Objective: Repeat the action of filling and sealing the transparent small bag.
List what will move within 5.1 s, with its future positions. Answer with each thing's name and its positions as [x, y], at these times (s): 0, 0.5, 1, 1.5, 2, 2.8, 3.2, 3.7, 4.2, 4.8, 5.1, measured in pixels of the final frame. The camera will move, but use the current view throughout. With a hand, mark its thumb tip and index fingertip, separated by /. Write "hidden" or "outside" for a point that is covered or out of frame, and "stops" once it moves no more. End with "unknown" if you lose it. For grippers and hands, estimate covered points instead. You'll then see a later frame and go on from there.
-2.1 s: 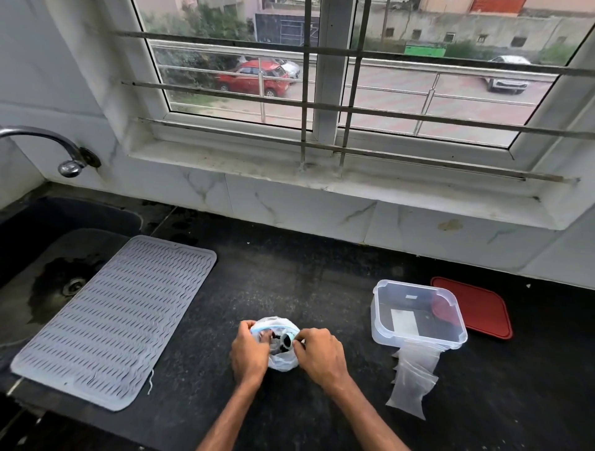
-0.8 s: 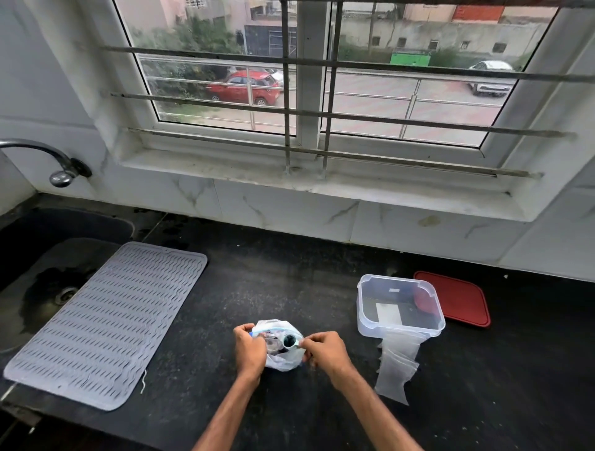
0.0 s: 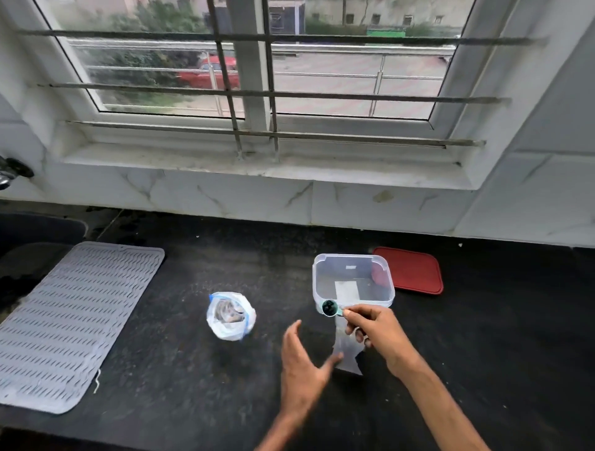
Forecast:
plastic bag with blue zip: [231, 315] [231, 315] [231, 315] [231, 315] [231, 315] [231, 315] [231, 315] [231, 315] [231, 315] [233, 330] [226, 334]
teal measuring scoop: [334, 310] [374, 314] [365, 327] [366, 322] [359, 340] [362, 341] [372, 330] [368, 330] [378, 305] [314, 316] [285, 321]
small transparent bag: [349, 355] [353, 346] [358, 334] [355, 341] [351, 348] [355, 350] [356, 347] [352, 353] [353, 345] stops
left hand: [342, 353]/[298, 321] [369, 351]/[346, 332] [370, 339]/[354, 319] [375, 342]/[348, 324] [366, 350]/[351, 327] [369, 350]/[355, 328] [372, 352]/[351, 322] [358, 376]/[343, 340] [311, 346]/[293, 330] [218, 342]/[216, 339] [212, 340]/[218, 334]
right hand: [344, 312]/[339, 315] [386, 317]/[382, 320] [375, 335]/[370, 321] [375, 327]/[372, 321] [366, 343]/[358, 334] [369, 340]/[365, 336] [382, 330]/[379, 329] [377, 336]/[372, 331] [388, 314]/[385, 308] [253, 314]/[250, 315] [249, 319]/[247, 323]

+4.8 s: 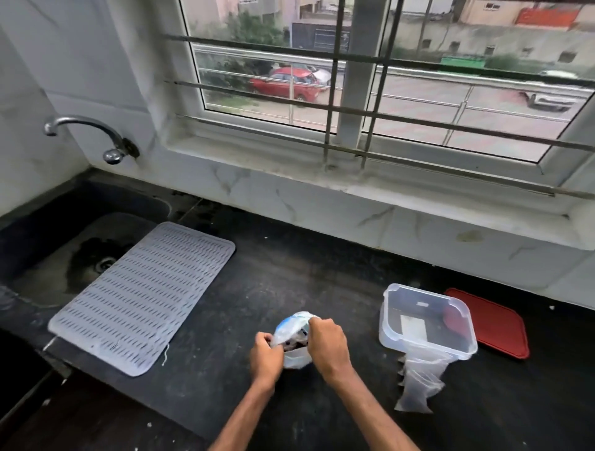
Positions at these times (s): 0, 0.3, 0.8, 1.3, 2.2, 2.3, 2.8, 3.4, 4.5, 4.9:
plastic bag with blue zip: [294, 340] [288, 343] [292, 349] [292, 346] [291, 352] [291, 352] [290, 353] [298, 346] [296, 352] [294, 351]
teal measuring scoop: [387, 349] [353, 346] [304, 341] [305, 339] [303, 345] [301, 344] [301, 350] [308, 339] [313, 350] [308, 352]
left hand: [278, 349]/[276, 345] [274, 345]/[279, 341] [276, 338]/[284, 344] [284, 334]/[289, 339] [286, 360]/[282, 343] [292, 359]/[281, 346] [292, 364]/[277, 344] [289, 347]/[284, 331] [288, 346]/[280, 337] [284, 339]/[272, 336]
right hand: [320, 330]/[316, 330] [315, 334]/[310, 337] [314, 344]/[310, 352] [319, 346]/[306, 349] [311, 346]/[307, 347] [309, 348]/[306, 350] [310, 354]/[305, 358] [315, 339]/[315, 339] [323, 353]/[318, 362] [314, 352]/[316, 350]

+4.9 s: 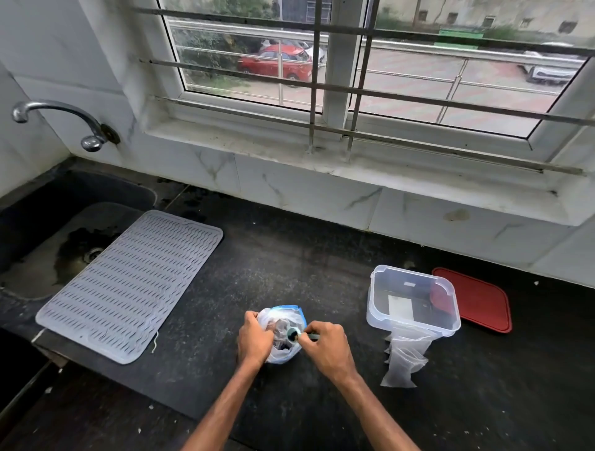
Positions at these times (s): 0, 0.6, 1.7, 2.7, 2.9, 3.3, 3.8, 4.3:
plastic bag with blue zip: [283, 334] [278, 343] [285, 346] [285, 345] [284, 343] [278, 340] stops
teal measuring scoop: [296, 335] [291, 344] [294, 355] [285, 348] [284, 350] [289, 347] [298, 343] [293, 345]
left hand: [273, 323]/[261, 321] [279, 350]/[258, 336] [272, 342]/[266, 350] [283, 346]/[273, 348] [284, 341]/[270, 348] [275, 342]/[262, 345] [260, 346]/[267, 341] [261, 346]/[269, 332]
right hand: [301, 334]/[304, 333] [295, 347]/[302, 350] [300, 363]/[294, 370] [293, 355]/[288, 363] [293, 357]/[289, 366] [298, 352]/[294, 361] [309, 347]/[303, 351] [303, 351]/[297, 359]

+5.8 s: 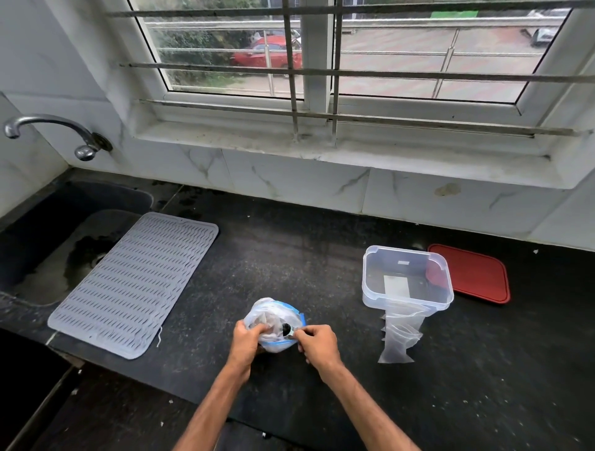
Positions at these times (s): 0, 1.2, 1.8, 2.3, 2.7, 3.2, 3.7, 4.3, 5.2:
plastic bag with blue zip: [275, 325] [289, 302] [298, 309] [295, 320] [289, 323] [286, 323] [288, 323] [288, 324] [292, 320]
teal measuring scoop: [289, 330] [326, 313] [311, 311] [297, 319] [291, 318] [289, 320] [289, 320] [290, 321] [297, 317]
left hand: [268, 329]/[263, 323] [277, 306]/[274, 310] [280, 309]/[281, 313] [274, 311]/[279, 320] [276, 306]/[275, 309] [270, 311]/[280, 315] [274, 312]/[278, 308] [271, 310]/[274, 311] [280, 306]/[275, 306]
right hand: [295, 335]/[292, 345] [333, 318]/[327, 321] [320, 318]/[315, 322] [305, 324]/[301, 336] [299, 325]/[298, 333] [295, 323]/[296, 329] [297, 327]/[293, 331] [299, 326]/[294, 332] [304, 322]/[302, 326]

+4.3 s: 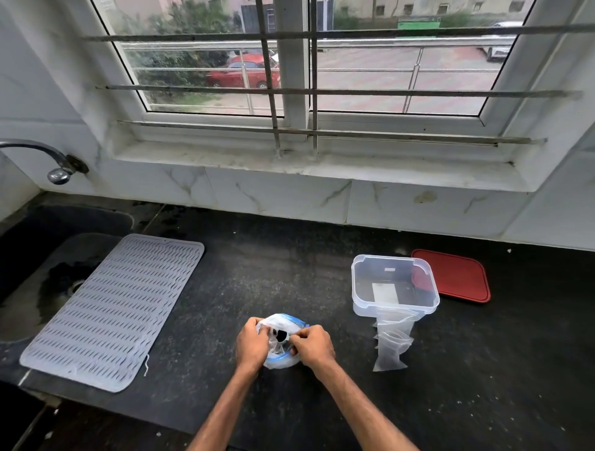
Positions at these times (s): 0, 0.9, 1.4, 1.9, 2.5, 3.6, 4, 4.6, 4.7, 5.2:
plastic bag with blue zip: [282, 340] [285, 335] [286, 334] [287, 335] [284, 309] [300, 304] stops
teal measuring scoop: [284, 337] [289, 333] [292, 333] [296, 335] [329, 308] [419, 313] [438, 316] [442, 312] [443, 311] [438, 305]
small transparent bag: [392, 352] [392, 352] [392, 352] [392, 352] [392, 352] [392, 352] [395, 358] [411, 327] [414, 325] [412, 316]
left hand: [263, 327]/[267, 328] [272, 322]/[267, 322] [272, 328]/[273, 328] [269, 327]/[264, 321] [265, 312]/[261, 301] [429, 375]/[373, 341] [407, 366]/[391, 358] [435, 328]/[420, 308] [444, 329]/[428, 312] [453, 323]/[427, 304]
right hand: [293, 341]/[288, 347] [298, 337]/[295, 340] [301, 336]/[299, 341] [308, 336]/[302, 337] [341, 314]/[334, 314] [428, 321]/[422, 320] [446, 324]/[438, 323] [447, 313]/[440, 312] [447, 310]/[439, 309] [437, 305]/[431, 292]

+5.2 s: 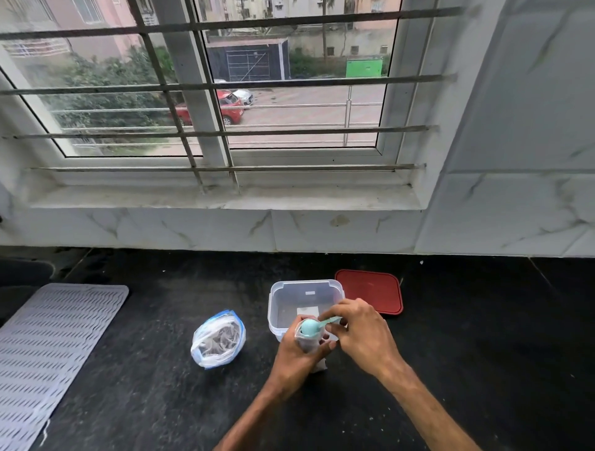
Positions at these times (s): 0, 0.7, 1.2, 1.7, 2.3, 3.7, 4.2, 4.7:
teal measuring scoop: [314, 326] [364, 336] [347, 339] [350, 331] [391, 355] [382, 363] stops
small transparent bag: [309, 338] [310, 345] [333, 356] [329, 348] [322, 354] [293, 349] [277, 348] [282, 343]
left hand: [339, 342]/[322, 325] [333, 355]/[320, 340] [360, 364]/[348, 342] [356, 357]/[343, 337] [351, 367]/[335, 346] [287, 345]/[285, 345] [272, 340]/[270, 336] [278, 331]/[279, 332]
right hand: [323, 326]/[317, 314] [373, 346]/[368, 343] [357, 347]/[353, 340] [361, 340]/[357, 332] [390, 363]/[400, 361] [294, 338]/[296, 331] [277, 337]/[282, 336] [279, 327]/[284, 327]

